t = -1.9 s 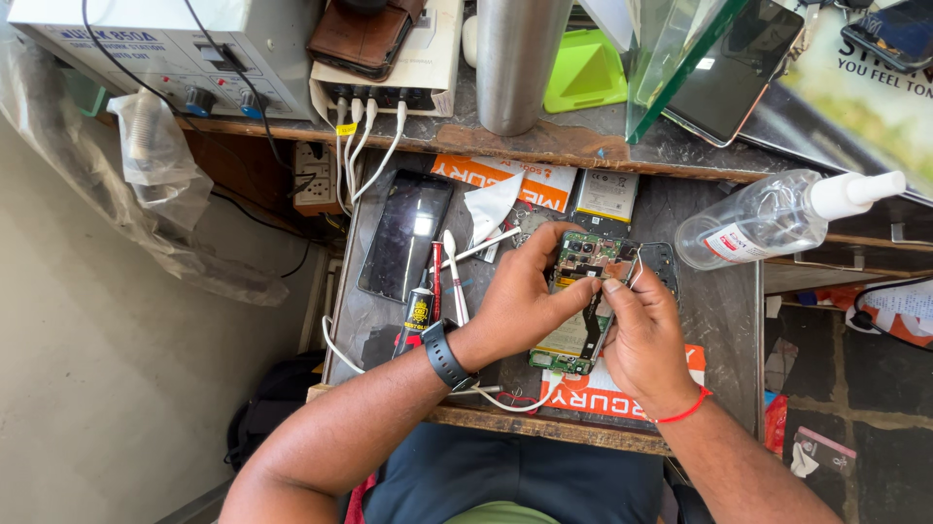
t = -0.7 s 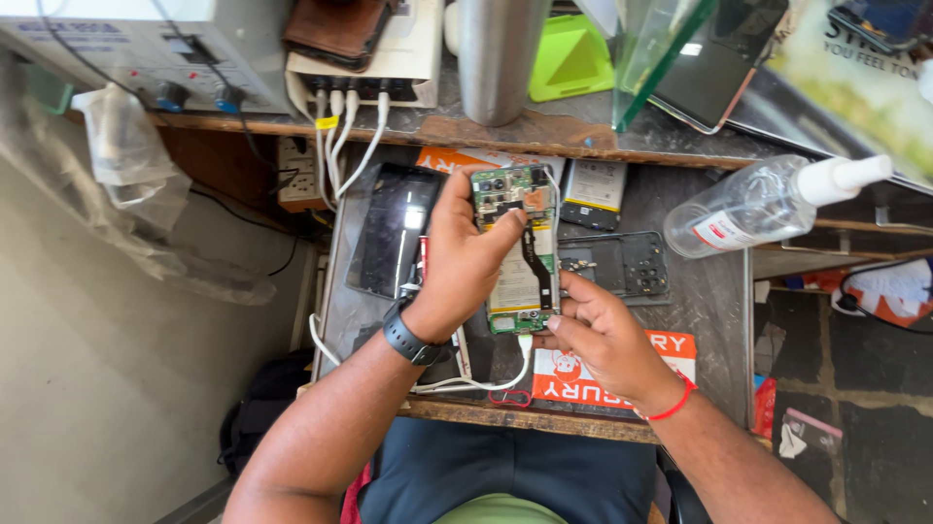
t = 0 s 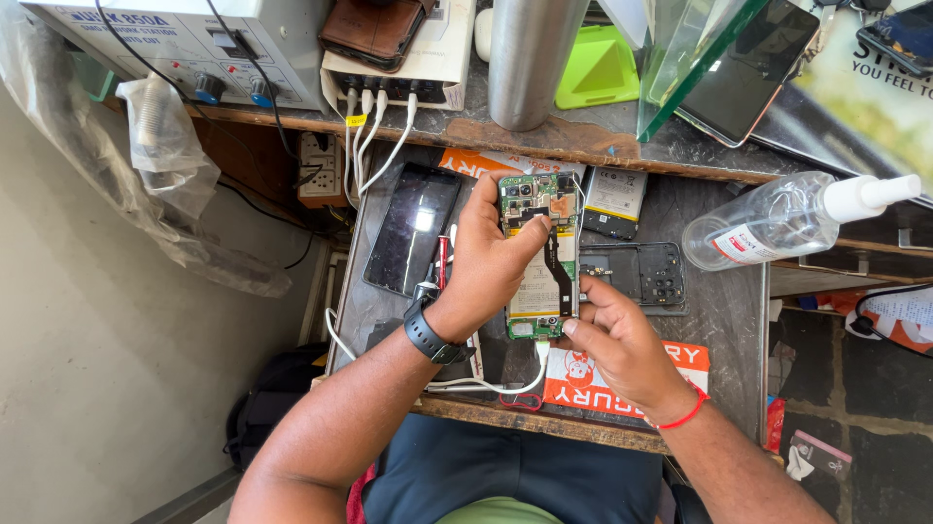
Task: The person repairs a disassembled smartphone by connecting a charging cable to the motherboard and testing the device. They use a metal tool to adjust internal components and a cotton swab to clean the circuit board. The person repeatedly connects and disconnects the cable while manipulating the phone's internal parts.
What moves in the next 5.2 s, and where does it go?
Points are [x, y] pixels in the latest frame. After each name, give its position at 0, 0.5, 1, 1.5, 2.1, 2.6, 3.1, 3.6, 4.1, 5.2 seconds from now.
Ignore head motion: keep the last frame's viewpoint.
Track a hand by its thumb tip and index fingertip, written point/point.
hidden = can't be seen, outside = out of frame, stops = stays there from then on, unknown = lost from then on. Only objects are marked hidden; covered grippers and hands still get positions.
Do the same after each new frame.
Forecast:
opened smartphone with exposed circuit board: [541, 256] [545, 258] [546, 258] [546, 259] [542, 263] [556, 288] [686, 251] [723, 252] [710, 253] [627, 286]
white charging cable: [338, 341] [338, 341] [338, 341] [338, 341] [338, 341] [338, 341] [368, 336] [387, 316] [383, 309] [383, 301]
left hand: [548, 219]/[534, 183] [551, 223]/[537, 186] [551, 223]/[537, 187] [561, 224]/[542, 190] [557, 212]/[548, 194] [580, 244]/[575, 221] [630, 297]/[588, 238] [611, 292]/[600, 264] [604, 297]/[597, 279] [577, 320]/[612, 309]
right hand: [565, 323]/[546, 286] [565, 316]/[549, 289] [568, 316]/[548, 289] [567, 319]/[550, 290] [564, 323]/[549, 294] [574, 317]/[555, 300] [687, 272]/[675, 251] [727, 277]/[718, 249] [729, 281]/[711, 252] [658, 277]/[623, 262]

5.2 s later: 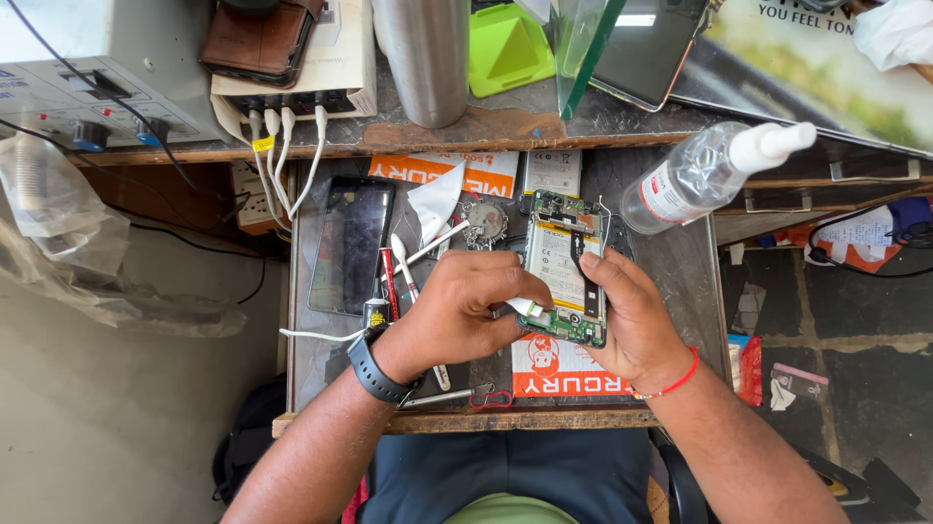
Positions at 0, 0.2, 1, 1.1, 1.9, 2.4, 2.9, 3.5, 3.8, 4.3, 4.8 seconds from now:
opened smartphone with exposed circuit board: [564, 268] [565, 271] [567, 262] [567, 261] [580, 250] [543, 301] [557, 324] [548, 332] [546, 314] [542, 320] [538, 317]
white charging cable: [316, 335] [318, 334] [311, 344] [313, 342] [340, 335] [320, 324] [320, 331] [309, 339] [324, 337] [321, 338] [314, 335]
left hand: [516, 317]/[546, 301] [518, 319]/[547, 304] [523, 316]/[550, 296] [524, 314]/[549, 299] [542, 329]/[575, 310] [509, 271]/[492, 237] [530, 307]/[528, 275] [516, 298]/[501, 262] [535, 283]/[529, 269] [511, 280]/[528, 256] [515, 275]/[512, 263]
right hand: [591, 255]/[557, 244] [588, 256]/[553, 246] [588, 254]/[561, 237] [588, 254]/[561, 237] [591, 255]/[578, 230] [551, 320]/[528, 289] [565, 344]/[538, 306] [558, 347]/[534, 312] [543, 328]/[530, 301] [532, 327]/[524, 290] [529, 318]/[529, 294]

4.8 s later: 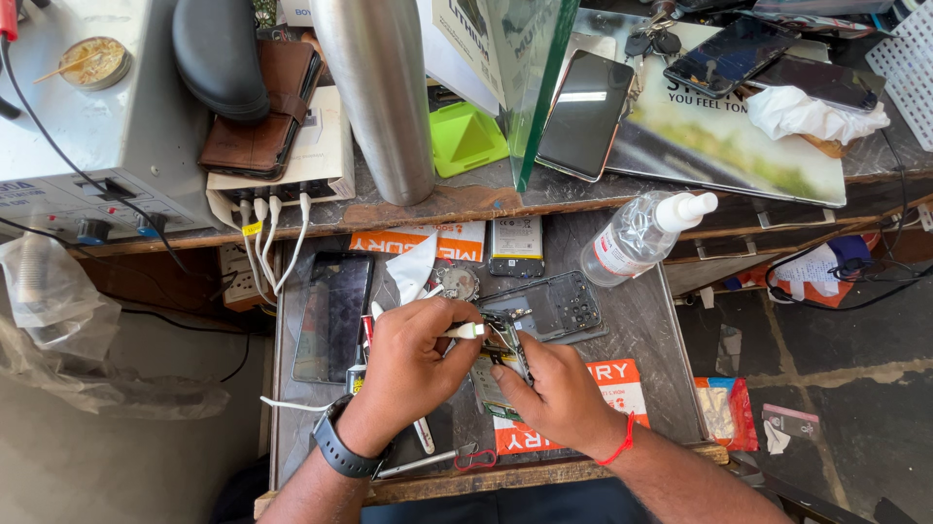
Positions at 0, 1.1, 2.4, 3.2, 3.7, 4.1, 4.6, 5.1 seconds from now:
opened smartphone with exposed circuit board: [503, 370] [513, 367] [510, 374] [510, 358] [560, 289] [587, 284] stops
white charging cable: [296, 406] [307, 407] [315, 407] [317, 409] [333, 402] [333, 399] [323, 395] [289, 416]
left hand: [477, 332]/[473, 322] [497, 359]/[464, 300] [505, 344]/[497, 316] [499, 336]/[479, 302] [483, 324]/[474, 300] [505, 371]/[492, 368] [502, 357]/[488, 349] [498, 349]/[484, 341]
right hand: [496, 372]/[496, 349] [523, 375]/[522, 334] [527, 347]/[504, 332] [524, 342]/[500, 342] [555, 320]/[553, 281] [580, 316]/[572, 279] [576, 313]/[563, 279] [563, 312]/[570, 269]

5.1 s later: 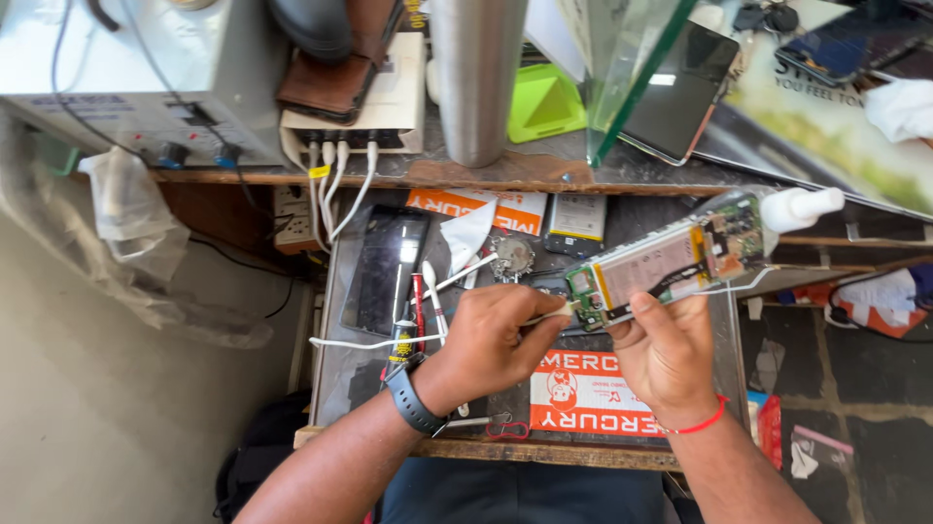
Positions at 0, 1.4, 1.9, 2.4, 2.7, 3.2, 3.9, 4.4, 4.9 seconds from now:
opened smartphone with exposed circuit board: [665, 265] [665, 263] [665, 263] [660, 264] [659, 268] [654, 276] [635, 288] [549, 339] [578, 307]
white charging cable: [362, 345] [358, 347] [358, 347] [336, 355] [369, 337] outside [435, 469] stops
left hand: [567, 320]/[554, 310] [570, 324]/[554, 311] [572, 324]/[555, 311] [539, 329]/[537, 298] [311, 344]/[311, 324] outside [499, 403]/[493, 357] [524, 344]/[522, 314] [537, 344]/[534, 308]
right hand: [638, 296]/[652, 253] [639, 296]/[647, 258] [639, 296]/[646, 258] [637, 295]/[643, 262] [634, 299]/[634, 277] [634, 310]/[640, 270] [620, 320]/[614, 286] [548, 368]/[548, 324] [563, 348]/[560, 317]

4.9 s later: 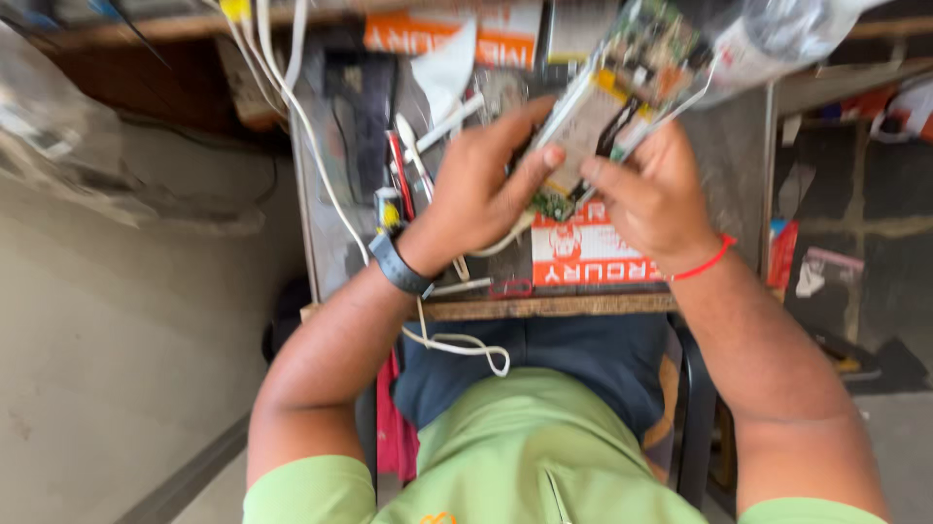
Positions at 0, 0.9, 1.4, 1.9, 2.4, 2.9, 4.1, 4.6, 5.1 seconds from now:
opened smartphone with exposed circuit board: [612, 105] [623, 109] [601, 122] [552, 94] [567, 113] [568, 116] [571, 115] [569, 120] [568, 134]
left hand: [555, 158]/[552, 110] [599, 189]/[566, 71] [584, 205]/[610, 81] [535, 143]/[579, 62] [535, 165]/[593, 64] [536, 166]/[595, 75] [524, 158]/[601, 101] [524, 164]/[606, 103] [522, 179]/[607, 111]
right hand: [587, 166]/[585, 125] [659, 146]/[618, 82] [673, 198]/[590, 98] [728, 130]/[651, 86] [718, 137]/[645, 98] [716, 142]/[641, 105] [711, 143]/[640, 101] [700, 144]/[627, 112] [658, 157]/[598, 143]

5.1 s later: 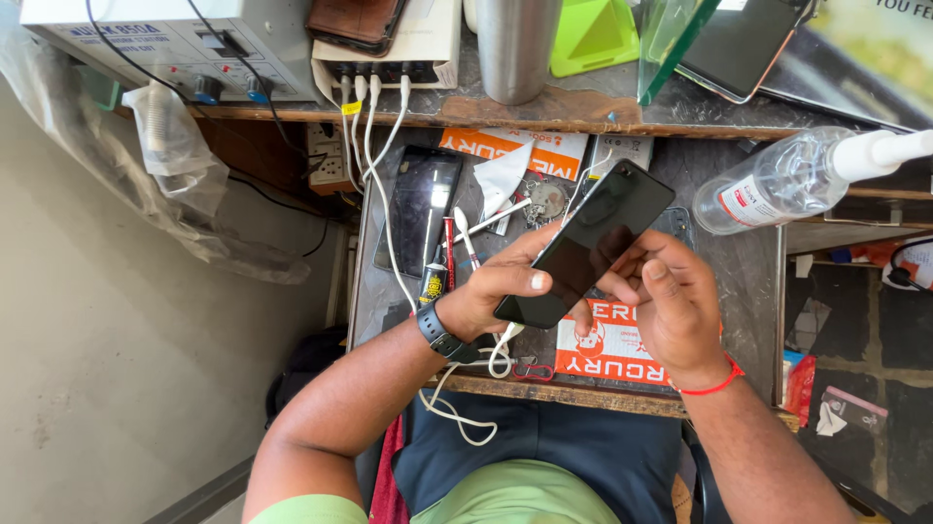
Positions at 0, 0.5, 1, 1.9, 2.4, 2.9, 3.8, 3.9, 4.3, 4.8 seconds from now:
opened smartphone with exposed circuit board: [585, 245] [587, 244] [592, 253] [591, 249] [594, 251] [605, 252] [590, 279] stops
left hand: [545, 278]/[618, 227] [545, 283]/[617, 225] [580, 306]/[628, 206] [564, 292]/[625, 209] [570, 298]/[623, 207] [596, 325]/[629, 210] [584, 258]/[576, 212] [579, 260]/[574, 216] [578, 263]/[573, 223] [576, 264]/[574, 224]
right hand: [660, 267]/[612, 249] [655, 268]/[608, 241] [666, 258]/[612, 228] [663, 267]/[610, 237] [667, 268]/[611, 240] [658, 271]/[612, 221] [615, 263]/[598, 235] [610, 265]/[593, 238] [609, 265]/[591, 247] [609, 266]/[590, 248]

